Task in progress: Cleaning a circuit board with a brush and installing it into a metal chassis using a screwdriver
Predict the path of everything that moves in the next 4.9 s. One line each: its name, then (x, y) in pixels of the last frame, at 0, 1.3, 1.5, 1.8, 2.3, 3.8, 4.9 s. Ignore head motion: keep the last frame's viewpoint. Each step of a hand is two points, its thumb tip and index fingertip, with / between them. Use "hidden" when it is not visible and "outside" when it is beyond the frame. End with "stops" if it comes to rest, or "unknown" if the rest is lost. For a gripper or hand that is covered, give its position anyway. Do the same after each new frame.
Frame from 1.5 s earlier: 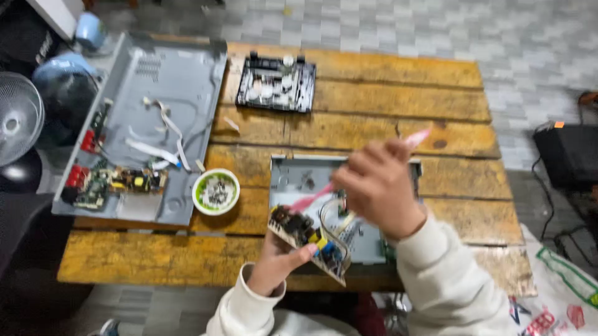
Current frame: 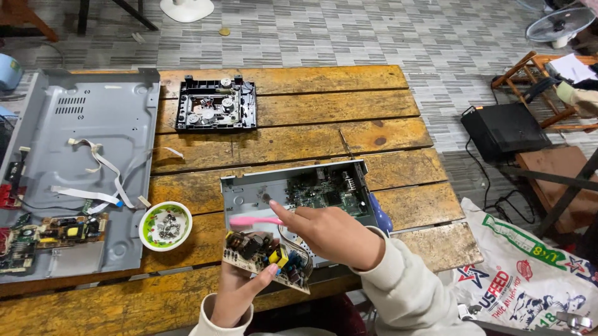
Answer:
power supply circuit board with blue capacitors: (268, 259) (267, 263) (258, 267) (259, 262) (255, 266) (269, 272) (269, 285)
pink toothbrush: (285, 222) (300, 230) (311, 247) (300, 251) (316, 251) (329, 238) (309, 254)
left hand: (274, 265)/(259, 230) (282, 274)/(247, 231) (275, 274)/(238, 236) (274, 265)/(241, 232) (270, 274)/(234, 238) (277, 289)/(253, 249) (255, 289)/(265, 268)
right hand: (304, 229)/(272, 204) (313, 246)/(293, 220) (323, 257)/(305, 237) (314, 274)/(294, 242) (335, 272)/(315, 242) (342, 255)/(329, 229) (320, 267)/(304, 246)

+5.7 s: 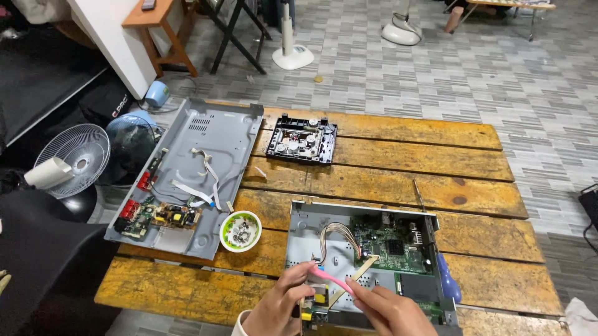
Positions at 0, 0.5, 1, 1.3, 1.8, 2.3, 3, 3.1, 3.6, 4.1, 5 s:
power supply circuit board with blue capacitors: (315, 301) (315, 294) (315, 296) (311, 296) (313, 306) (315, 301) (315, 301) (318, 301) (322, 298) (310, 295) (302, 300)
pink toothbrush: (350, 289) (358, 276) (355, 271) (343, 264) (331, 279) (367, 291) (367, 300) (382, 299) (383, 301) (373, 297) (410, 306)
left hand: (300, 317)/(313, 292) (295, 310)/(309, 291) (302, 309)/(312, 289) (319, 315)/(306, 284) (299, 334)/(298, 305) (307, 334)/(305, 303) outside/(307, 306) outside/(309, 305) (321, 324)/(308, 314) (316, 318)/(302, 299) (313, 323)/(282, 310)
right hand: (357, 306)/(346, 277) (363, 290)/(346, 266) (371, 283)/(364, 256) (374, 302)/(368, 275) (352, 286)/(347, 267) (399, 303)/(393, 285) (408, 318)/(400, 323) (430, 292)/(410, 316) (428, 295)/(409, 319) (403, 299)/(384, 316) (492, 331)/(428, 329)

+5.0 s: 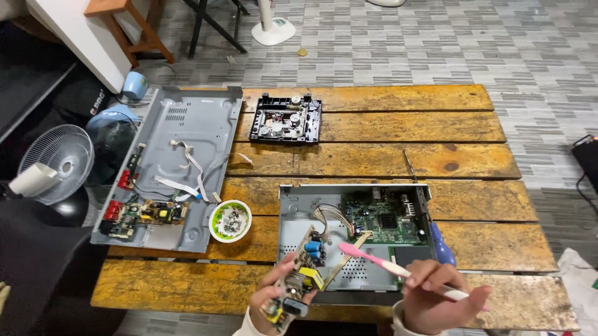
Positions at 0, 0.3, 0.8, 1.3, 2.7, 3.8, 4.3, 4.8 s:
power supply circuit board with blue capacitors: (299, 278) (306, 287) (291, 284) (296, 286) (254, 270) (253, 264) (270, 271) (269, 274)
pink toothbrush: (406, 273) (388, 267) (391, 275) (362, 282) (326, 281) (340, 282) (331, 271) (343, 278)
left hand: (313, 299)/(280, 290) (309, 311)/(278, 295) (307, 305)/(273, 297) (311, 304)/(281, 302) (261, 276)/(232, 269) (260, 272)/(231, 263) (277, 279)/(246, 270) (278, 284)/(244, 270)
right hand: (488, 290)/(425, 294) (442, 273)/(404, 290) (463, 307)/(418, 304) (406, 306)/(383, 313) (355, 309)/(343, 321) (366, 304)/(353, 320) (346, 298)/(337, 310) (362, 304)/(354, 319)

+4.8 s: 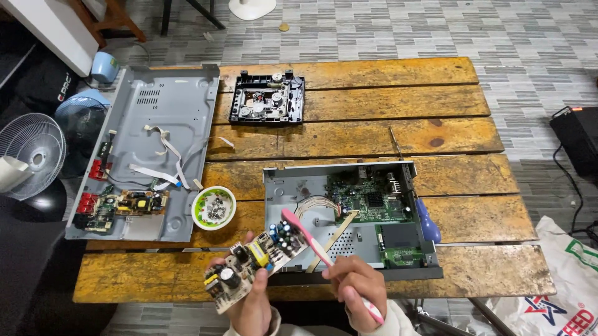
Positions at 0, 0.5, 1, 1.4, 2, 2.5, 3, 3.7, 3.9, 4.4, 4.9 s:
power supply circuit board with blue capacitors: (254, 262) (235, 256) (244, 259) (245, 254) (253, 254) (257, 250) (260, 242) (268, 227) (269, 229) stops
pink toothbrush: (329, 262) (333, 273) (329, 276) (315, 272) (306, 272) (324, 271) (315, 258) (305, 261) (311, 277) (314, 277) (312, 283)
left hand: (263, 272)/(228, 261) (240, 265)/(215, 252) (247, 267)/(221, 251) (245, 262)/(218, 252) (255, 265)/(225, 251) (255, 258)/(237, 249) (259, 251)/(237, 242) (278, 256)/(270, 237) (272, 241)/(243, 226) (271, 244)/(239, 234) (287, 248)/(245, 234)
right hand: (349, 287)/(341, 302) (354, 297)/(348, 310) (348, 312)/(346, 319) (326, 303)/(319, 313) (309, 311)/(315, 313) (334, 308)/(337, 322) (323, 300)/(319, 298) (315, 290)/(316, 301) (319, 318)/(319, 322) (333, 313)/(332, 332) outside

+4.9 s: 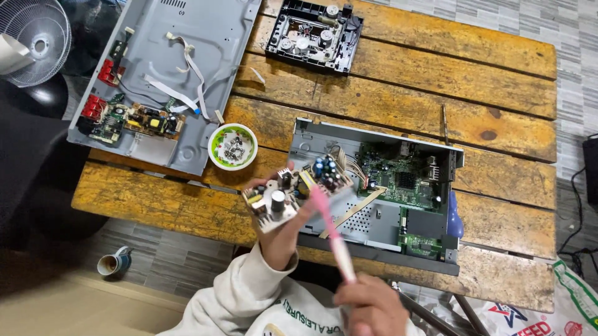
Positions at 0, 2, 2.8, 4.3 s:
power supply circuit board with blue capacitors: (296, 189) (263, 185) (303, 179) (312, 191)
pink toothbrush: (341, 256) (529, 246) (502, 232) (500, 240)
left hand: (313, 210)/(272, 184) (244, 191)/(235, 170) (316, 140)/(297, 152) (276, 182)/(279, 177)
right hand: (362, 325)/(348, 322) (529, 305)/(512, 305) (472, 250)/(471, 238) (483, 244)/(499, 240)

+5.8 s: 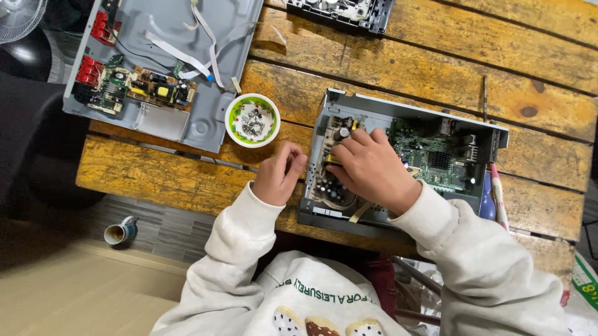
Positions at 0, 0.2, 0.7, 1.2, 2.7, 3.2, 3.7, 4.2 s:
power supply circuit board with blue capacitors: (335, 163) (334, 162) (333, 162) (331, 158) hidden hidden (327, 183) (327, 183)
left hand: (305, 156)/(301, 157) (304, 156)/(302, 159) (305, 158)/(303, 163) (307, 158)/(305, 160) (269, 225)/(263, 220) unknown
right hand: (330, 168)/(338, 155) (326, 167)/(332, 155) (329, 167)/(334, 153) (325, 165)/(329, 151) (355, 259)/(360, 234) (352, 258)/(378, 245) (384, 234)/(396, 213) (402, 261)/(408, 246)

